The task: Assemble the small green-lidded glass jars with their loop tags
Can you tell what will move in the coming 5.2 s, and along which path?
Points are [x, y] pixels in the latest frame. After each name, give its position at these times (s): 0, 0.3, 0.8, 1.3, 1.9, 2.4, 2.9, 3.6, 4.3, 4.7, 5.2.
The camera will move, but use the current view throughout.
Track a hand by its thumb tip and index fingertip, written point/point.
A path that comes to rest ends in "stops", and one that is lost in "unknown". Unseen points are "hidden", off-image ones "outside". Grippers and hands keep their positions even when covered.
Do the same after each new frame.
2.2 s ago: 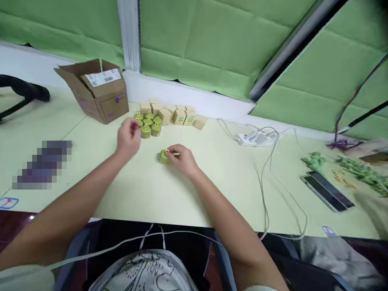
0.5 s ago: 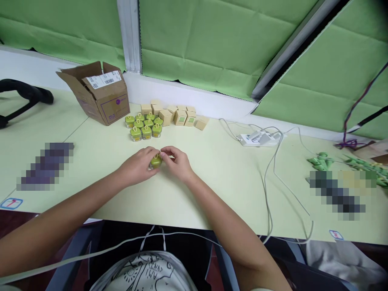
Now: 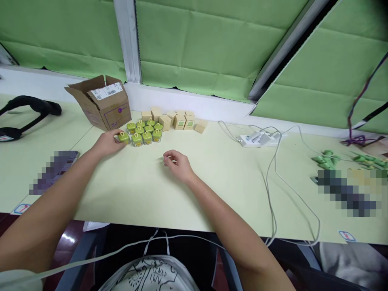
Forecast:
small green-lidded jar: [123, 137] [128, 134] stops
green jar lid: [157, 133] [157, 133] [157, 133] [157, 133] [157, 133] [157, 133] [157, 133] [157, 134] [164, 140] [170, 148] [177, 149]
clear jar body: [157, 139] [157, 139] [157, 139] [157, 139] [157, 139] [157, 139] [157, 139] [157, 139] [162, 144] [164, 153] [160, 144]
left hand: [126, 145]/[124, 135] [128, 140]/[128, 131] [164, 148]/[164, 149] [173, 158]/[171, 161] [173, 157]/[171, 159] [173, 157]/[170, 159] [138, 132]/[135, 129] [124, 131]/[123, 129] [166, 150]/[163, 136] [171, 158]/[170, 147] [164, 147]/[161, 136]
right hand: [165, 158]/[163, 157] [168, 157]/[165, 157] [176, 156]/[167, 154] [177, 156]/[170, 156] [176, 157]/[170, 158] [176, 149]/[174, 147] [158, 132]/[161, 129] [158, 132]/[159, 131] [167, 134]/[167, 136] [176, 144]/[176, 146] [181, 144]/[180, 148]

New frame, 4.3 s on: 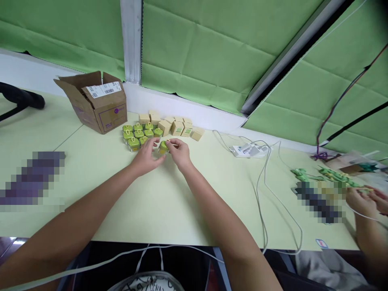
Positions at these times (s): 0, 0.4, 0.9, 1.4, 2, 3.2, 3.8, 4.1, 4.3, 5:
green jar lid: [164, 146] [170, 156] [176, 157] [176, 157] [177, 156] hidden hidden hidden hidden [174, 159]
clear jar body: [162, 151] [164, 160] [160, 151] hidden hidden hidden hidden hidden hidden hidden
left hand: [165, 157]/[162, 142] [170, 166]/[169, 154] [162, 153]/[160, 142] [173, 164]/[170, 152] [174, 161]/[172, 152] [171, 159]/[174, 155] [170, 158]/[175, 155] [170, 159]/[175, 155] [171, 160]/[175, 155] [174, 159]/[173, 150]
right hand: [166, 141]/[166, 143] [176, 152]/[175, 154] [180, 152]/[179, 155] [175, 154]/[176, 154] [175, 156]/[178, 153] [174, 153]/[169, 153] stops

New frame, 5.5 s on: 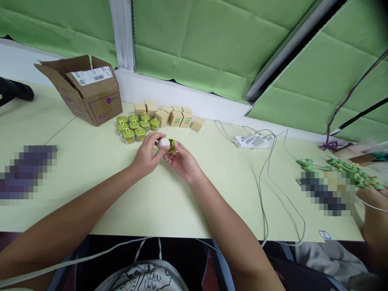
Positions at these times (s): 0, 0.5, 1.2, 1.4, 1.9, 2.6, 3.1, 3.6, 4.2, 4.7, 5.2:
green jar lid: [171, 146] [172, 148] [162, 152] [163, 153] [164, 154] [164, 155] [164, 155] [166, 154] [168, 143] stops
white rounded jar insert: [164, 143] [143, 130] [148, 132] [150, 133] [152, 136] [167, 148] [184, 144] [179, 147] hidden hidden hidden
left hand: [167, 147]/[165, 137] [146, 126]/[143, 126] [152, 130]/[148, 130] [153, 131]/[149, 130] [156, 133]/[152, 132] [167, 142]/[164, 138] [157, 137]/[156, 135] [165, 161]/[171, 146] [168, 150]/[167, 138] [168, 147]/[166, 136] [169, 151]/[169, 137]
right hand: [173, 142]/[172, 143] [169, 149]/[172, 142] [158, 159]/[163, 149] [159, 159]/[164, 147] [163, 157]/[165, 146] [164, 153]/[165, 143] [179, 147]/[183, 144] [177, 150]/[180, 145] [177, 142]/[176, 144] [173, 145]/[172, 144] [174, 145]/[174, 144]

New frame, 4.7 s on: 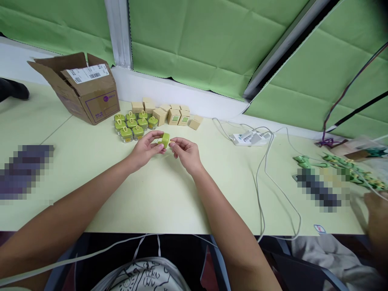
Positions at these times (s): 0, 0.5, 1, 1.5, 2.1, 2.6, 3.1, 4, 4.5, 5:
green jar lid: [166, 141] [167, 141] [170, 141] [163, 144] [164, 147] [165, 150] [155, 159] [160, 154] stops
small cream loop tag: [172, 141] hidden hidden hidden hidden [151, 134] [155, 137] [162, 145] [165, 144] [165, 144]
left hand: [165, 145]/[164, 134] [167, 148]/[166, 135] [165, 148]/[166, 139] [162, 146]/[166, 144] [162, 150]/[161, 150] [150, 135]/[149, 136] [155, 136]/[153, 137] [158, 145]/[161, 145] [159, 148]/[162, 139] [162, 147]/[163, 143]
right hand: [170, 142]/[170, 142] [171, 143]/[171, 142] [172, 143]/[173, 139] [169, 144]/[167, 139] [164, 150]/[163, 142] [162, 148]/[162, 144] [152, 163]/[160, 158] [164, 150]/[164, 147] [168, 145]/[167, 143] [169, 144]/[167, 143]

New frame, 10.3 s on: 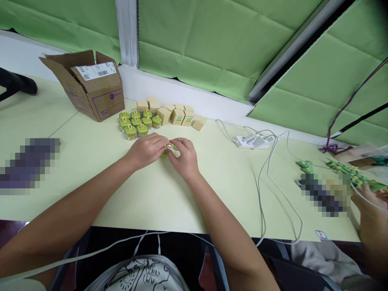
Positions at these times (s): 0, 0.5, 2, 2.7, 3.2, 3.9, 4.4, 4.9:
green jar lid: [163, 154] [163, 154] [163, 150] [169, 144] [166, 143] [165, 143] [162, 142] [164, 145]
small cream loop tag: [170, 145] [169, 146] [175, 142] [178, 141] [180, 140] [178, 142] [176, 141] [170, 147]
left hand: [166, 146]/[169, 146] [167, 146]/[168, 148] [163, 154]/[163, 156] [167, 152]/[169, 150] [169, 148]/[167, 137] [169, 147]/[166, 139] [166, 147]/[163, 137] [164, 147]/[170, 142]
right hand: [170, 149]/[168, 142] [171, 148]/[167, 144] [173, 143]/[174, 140] [174, 141]/[178, 142] [178, 138]/[181, 140] [178, 139]/[179, 137] [174, 141]/[175, 138] [169, 147]/[166, 146]

